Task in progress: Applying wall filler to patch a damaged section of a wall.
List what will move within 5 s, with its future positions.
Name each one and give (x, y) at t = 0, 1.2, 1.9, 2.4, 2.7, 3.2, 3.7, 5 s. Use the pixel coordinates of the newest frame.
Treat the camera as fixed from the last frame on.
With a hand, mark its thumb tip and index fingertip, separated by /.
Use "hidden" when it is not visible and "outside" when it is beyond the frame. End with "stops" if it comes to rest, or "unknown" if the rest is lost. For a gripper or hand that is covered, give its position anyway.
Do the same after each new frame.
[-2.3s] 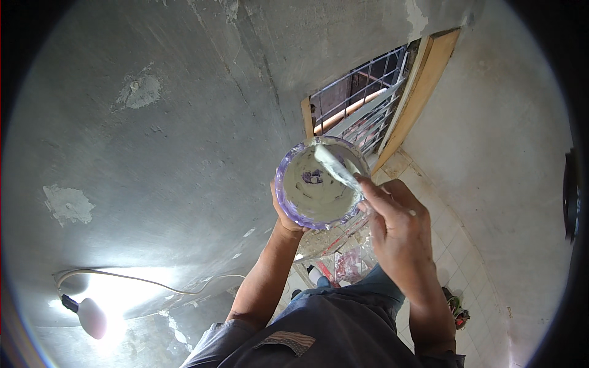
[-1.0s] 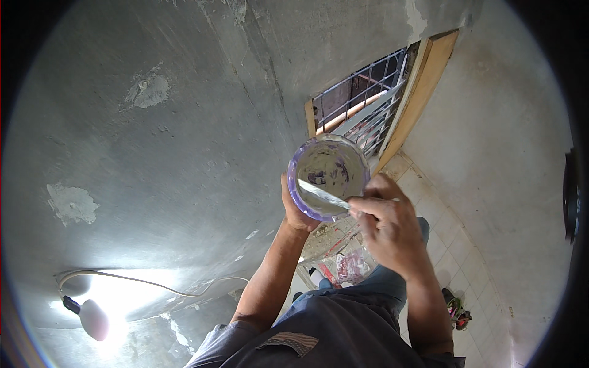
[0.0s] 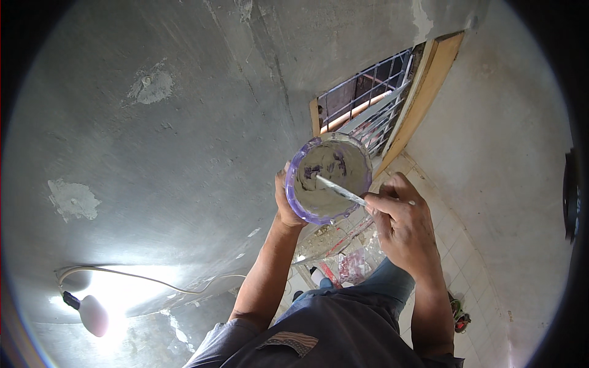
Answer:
purple plastic bowl of wall filler: (329, 178) (336, 190) (329, 172) (318, 177) (303, 177) (301, 176) (330, 167) (347, 129)
metal putty knife with wooden handle: (360, 201) (355, 229) (392, 104) hidden hidden hidden hidden (384, 127)
left hand: (284, 181)/(317, 156) (309, 194)/(327, 159) (287, 163)/(325, 144) (275, 170)/(315, 153) (264, 173)/(302, 155) (260, 171)/(300, 154) (291, 156)/(332, 145) (310, 121)/(343, 106)
right hand: (380, 203)/(372, 197) (359, 227)/(350, 241) (408, 104)/(392, 105) unknown

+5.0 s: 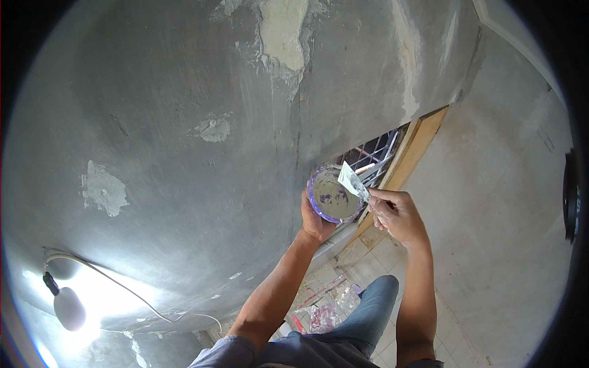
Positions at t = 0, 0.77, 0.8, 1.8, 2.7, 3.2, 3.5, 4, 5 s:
purple plastic bowl of wall filler: (335, 194) (324, 196) (323, 196) (321, 197) (326, 208) (326, 210) (327, 212) (328, 213) (333, 216)
metal putty knife with wooden handle: (365, 195) (352, 202) (352, 201) (334, 210) (342, 220) (358, 221) (352, 230) (346, 235) (352, 228)
left hand: (307, 185)/(334, 176) (293, 195)/(323, 180) (292, 195)/(322, 179) (302, 205)/(307, 178) (298, 187)/(328, 185) (295, 194)/(319, 192) (296, 201)/(319, 192) (290, 204)/(312, 195) (306, 191)/(332, 193)
right hand: (373, 200)/(367, 191) (352, 202)/(353, 198) (354, 203)/(354, 199) (337, 202)/(331, 214) (350, 222)/(349, 219) (363, 231)/(363, 226) (356, 240)/(355, 237) (351, 241)/(351, 236) (365, 241)/(359, 226)

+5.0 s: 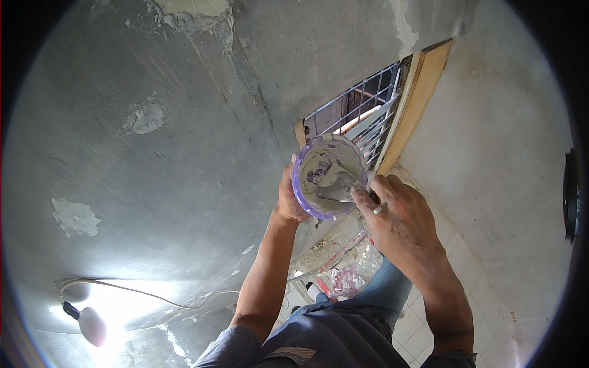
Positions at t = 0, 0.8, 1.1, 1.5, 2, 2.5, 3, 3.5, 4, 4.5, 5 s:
purple plastic bowl of wall filler: (329, 177) (330, 174) (326, 173) (325, 178) (329, 189) (332, 193) (319, 183) (321, 165) (306, 167) (309, 170) (306, 166)
metal putty knife with wooden handle: (352, 191) (344, 180) (354, 177) (366, 189) (362, 215) (345, 231) (367, 151) outside hidden hidden hidden
left hand: (290, 153)/(326, 149) (296, 155)/(323, 148) (295, 158)/(319, 148) (295, 170)/(318, 148) (307, 189)/(326, 155) (314, 195)/(326, 163) (284, 177)/(317, 159) (280, 160)/(321, 144) (266, 165)/(306, 148) (268, 164)/(312, 149) (264, 162)/(311, 144)
right hand: (369, 207)/(360, 188) (366, 201)/(356, 181) (371, 196)/(361, 179) (375, 196)/(369, 187) (368, 216)/(364, 211) (352, 223)/(344, 236) (379, 148)/(363, 148) outside unknown

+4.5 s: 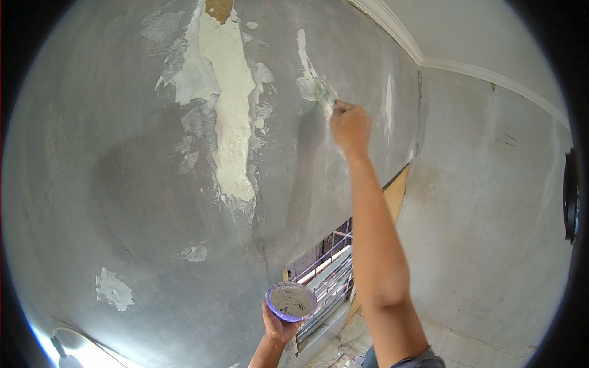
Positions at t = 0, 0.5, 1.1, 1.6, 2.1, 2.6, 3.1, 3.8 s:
purple plastic bowl of wall filler: (291, 302) (289, 298) (294, 296) (289, 295) (289, 294) (293, 297) (279, 307) (287, 306)
metal putty knife with wooden handle: (331, 100) (330, 98) (331, 86) (332, 83) (321, 63) (301, 43) (339, 53) (329, 86)
left hand: (261, 297)/(293, 287) (259, 294)/(292, 283) (261, 292)/(297, 281) (258, 289)/(293, 278) (260, 289)/(293, 279) (264, 291)/(296, 281) (255, 300)/(283, 293) (262, 300)/(289, 293)
right hand: (337, 110)/(331, 108) (337, 95)/(336, 101) (333, 75)/(339, 76) (333, 67)/(339, 69) (319, 42)/(323, 44) (291, 26)/(291, 30) (344, 54)/(340, 57) (343, 91)/(331, 82)

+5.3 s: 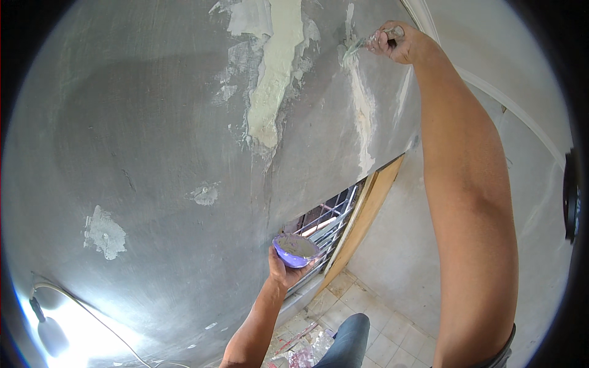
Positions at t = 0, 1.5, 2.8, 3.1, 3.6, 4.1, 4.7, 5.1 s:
purple plastic bowl of wall filler: (296, 250) (281, 260) (278, 263) (279, 264) (279, 266) (279, 266) (293, 260) (287, 264)
metal putty knife with wooden handle: (367, 42) (391, 93) (353, 44) (360, 18) (373, 58) (359, 50) (375, 27) (364, 69)
left hand: (272, 242)/(300, 238) (256, 251)/(286, 245) (257, 255)/(284, 249) (257, 255)/(283, 249) (258, 257)/(284, 252) (259, 258)/(284, 252) (270, 251)/(297, 246) (267, 255)/(291, 250)
right hand: (377, 32)/(370, 44) (388, 100)/(389, 102) (371, 39)/(369, 39) (380, 17)/(373, 16) (390, 65)/(384, 59) (380, 47)/(375, 46) (392, 34)/(388, 30) (379, 75)/(378, 72)

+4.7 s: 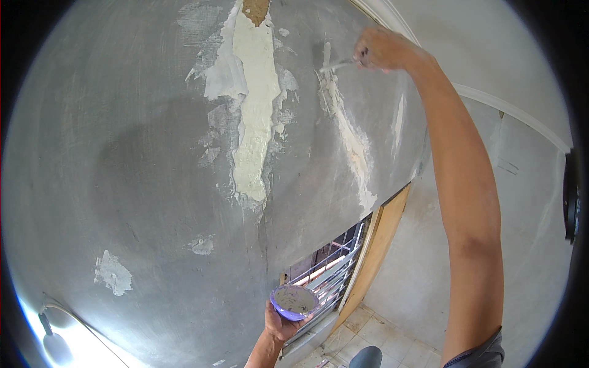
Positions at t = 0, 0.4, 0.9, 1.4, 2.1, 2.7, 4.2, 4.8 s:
purple plastic bowl of wall filler: (294, 302) (289, 305) (290, 303) (284, 304) (285, 306) (279, 304) (299, 323) (303, 324)
metal putty knife with wooden handle: (350, 63) (347, 109) (326, 63) (346, 104) (322, 65) (322, 293) (325, 304) (332, 320)
left hand: (272, 293)/(299, 288) (269, 298)/(293, 292) (270, 294)/(294, 289) (263, 296)/(290, 291) (262, 299)/(289, 292) (249, 297)/(278, 285) (277, 307)/(299, 305) (284, 312)/(300, 310)
right hand: (367, 67)/(363, 64) (362, 112)/(361, 109) (349, 56)/(347, 61) (361, 108)/(358, 104) (342, 74)/(338, 70) (336, 302)/(323, 287) (340, 308)/(331, 299) (342, 321)/(338, 314)

